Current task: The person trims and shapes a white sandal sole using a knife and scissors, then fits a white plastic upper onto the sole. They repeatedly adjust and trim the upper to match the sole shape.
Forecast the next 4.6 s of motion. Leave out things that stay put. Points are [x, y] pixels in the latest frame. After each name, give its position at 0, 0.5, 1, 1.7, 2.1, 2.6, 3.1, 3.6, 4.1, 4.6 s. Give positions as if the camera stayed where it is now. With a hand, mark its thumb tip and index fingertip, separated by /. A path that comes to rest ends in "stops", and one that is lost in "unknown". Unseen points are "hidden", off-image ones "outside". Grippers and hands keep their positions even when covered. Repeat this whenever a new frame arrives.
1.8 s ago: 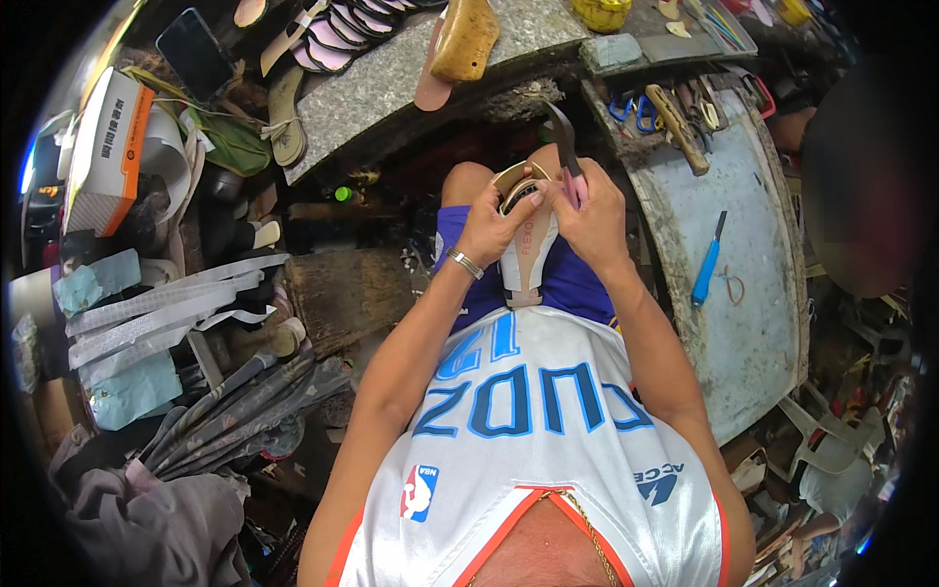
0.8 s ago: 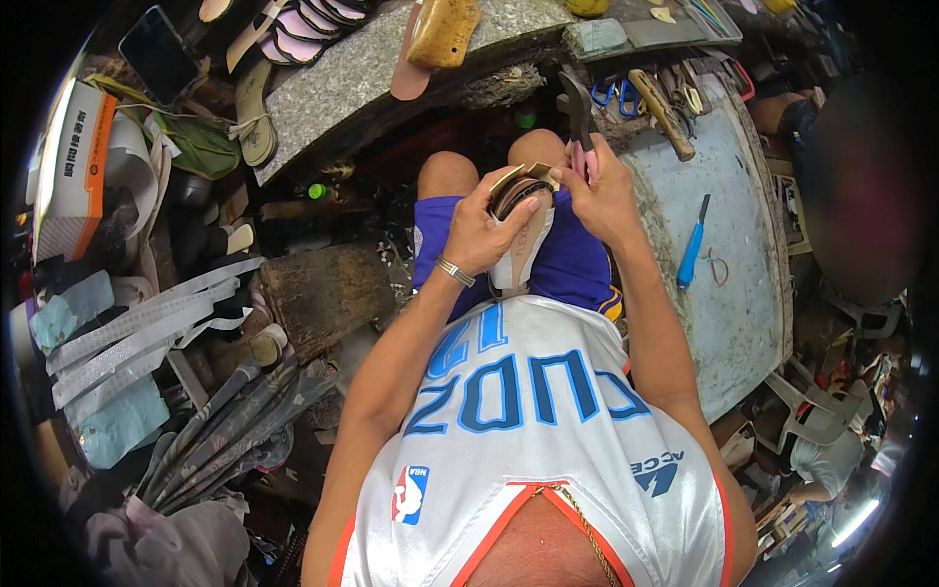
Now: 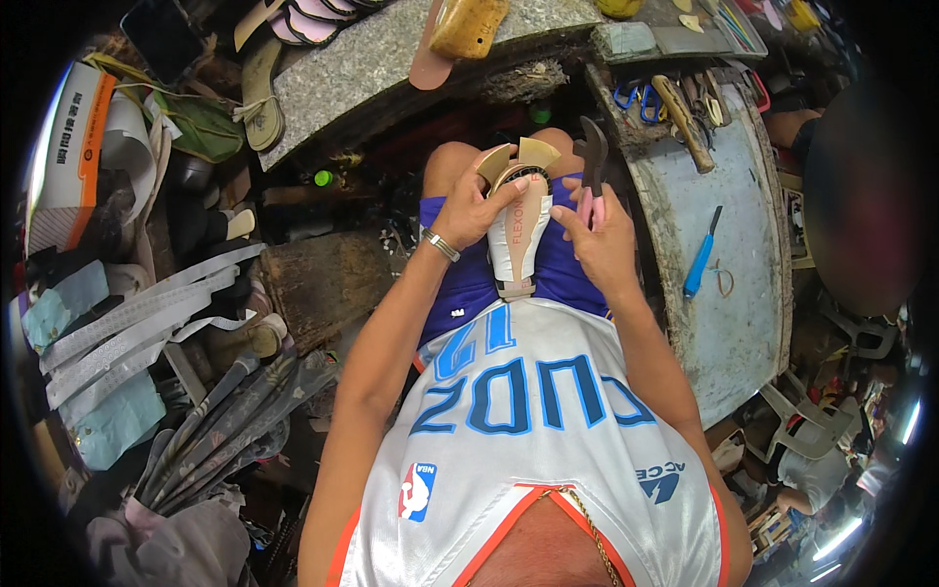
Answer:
white sandal on shoe last: [518, 220] [520, 227] [521, 226] [517, 232] [514, 236] [516, 239] stops
pink-handled lasting pliers: [593, 182] [569, 197] [579, 182] [577, 236] [569, 242] [572, 241] [565, 239] [567, 234] [565, 238] [568, 245]
left hand: [524, 181]/[521, 157] [532, 192]/[529, 157] [532, 181]/[534, 158] [527, 194]/[529, 176] [527, 200]/[529, 180] [531, 203]/[533, 183] [527, 201]/[528, 181] [523, 194]/[525, 178] [521, 198]/[525, 183] [523, 209]/[527, 189]
right hand: [557, 203]/[567, 191] [541, 212]/[560, 193] [549, 212]/[564, 195] [564, 238]/[563, 254] [559, 244]/[558, 261] [558, 243]/[565, 271] [548, 246]/[559, 270] [549, 239]/[560, 263] [550, 251]/[562, 259] [554, 263]/[568, 267]

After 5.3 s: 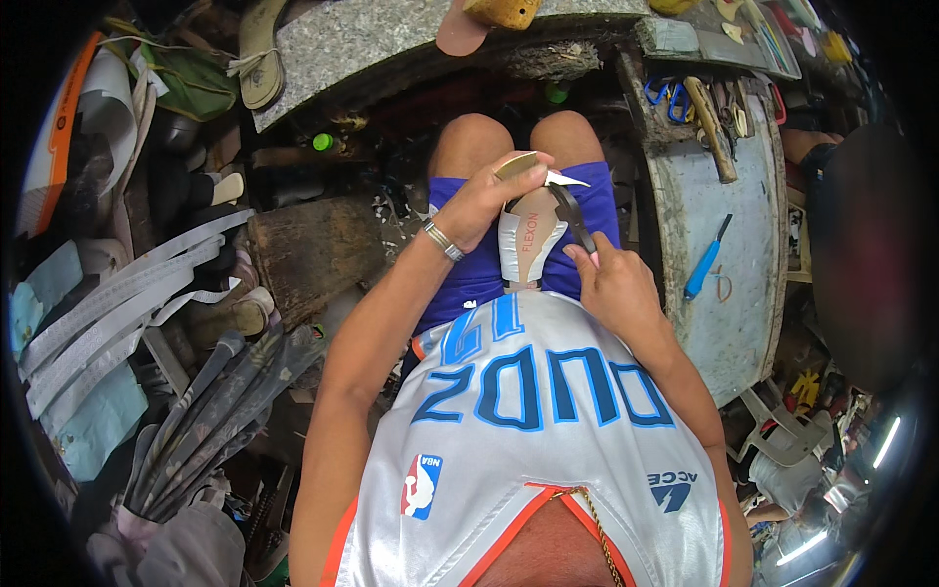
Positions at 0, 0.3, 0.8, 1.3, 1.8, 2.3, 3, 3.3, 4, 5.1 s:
white sandal on shoe last: [528, 227] [526, 227] [527, 227] [528, 222] [529, 231] [528, 232] [528, 232] [524, 227] [528, 222] [546, 160]
pink-handled lasting pliers: [582, 238] [576, 238] [583, 208] [567, 198] [583, 238] [576, 240] [574, 244] [584, 247] [583, 200] [599, 160]
left hand: [546, 179]/[552, 164] [546, 172]/[551, 166] [550, 181]/[553, 167] [544, 191]/[549, 162] [548, 206]/[563, 174] [545, 204]/[561, 166] [538, 190]/[550, 172] [532, 178]/[545, 165] [535, 196]/[537, 160] [558, 199]/[555, 123]
right hand: [571, 251]/[591, 254] [566, 255]/[582, 252] [572, 227]/[582, 200] [561, 219]/[568, 206] [575, 248]/[572, 256] [560, 248]/[559, 254] [564, 259]/[578, 263] [575, 273]/[578, 261] [573, 233]/[577, 212] [597, 182]/[548, 130]

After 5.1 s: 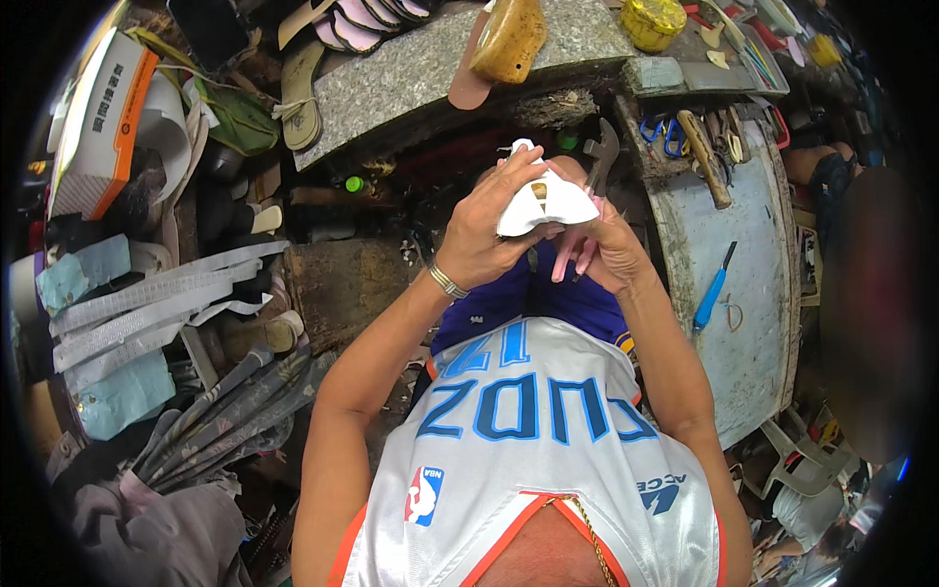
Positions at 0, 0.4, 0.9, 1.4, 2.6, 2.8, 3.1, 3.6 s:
white sandal on shoe last: [543, 198] [550, 184] [505, 195] [507, 207] [502, 216] [510, 218] [517, 219] [518, 219]
pink-handled lasting pliers: [591, 195] [600, 194] [514, 173] [491, 223] [535, 228] [541, 245] [536, 253] [534, 256]
left hand: [555, 232]/[547, 164] [550, 210]/[562, 151] [464, 192]/[447, 168] [481, 196]/[464, 173] [483, 211]/[470, 184] [483, 214]/[471, 189] [486, 225]/[481, 201] [487, 229]/[482, 205]
right hand: [586, 213]/[548, 172] [584, 204]/[554, 163] [491, 208]/[499, 164] [496, 256]/[493, 210] [521, 241]/[528, 220] [528, 259]/[530, 259] [525, 261]/[532, 278] [520, 265]/[530, 275]

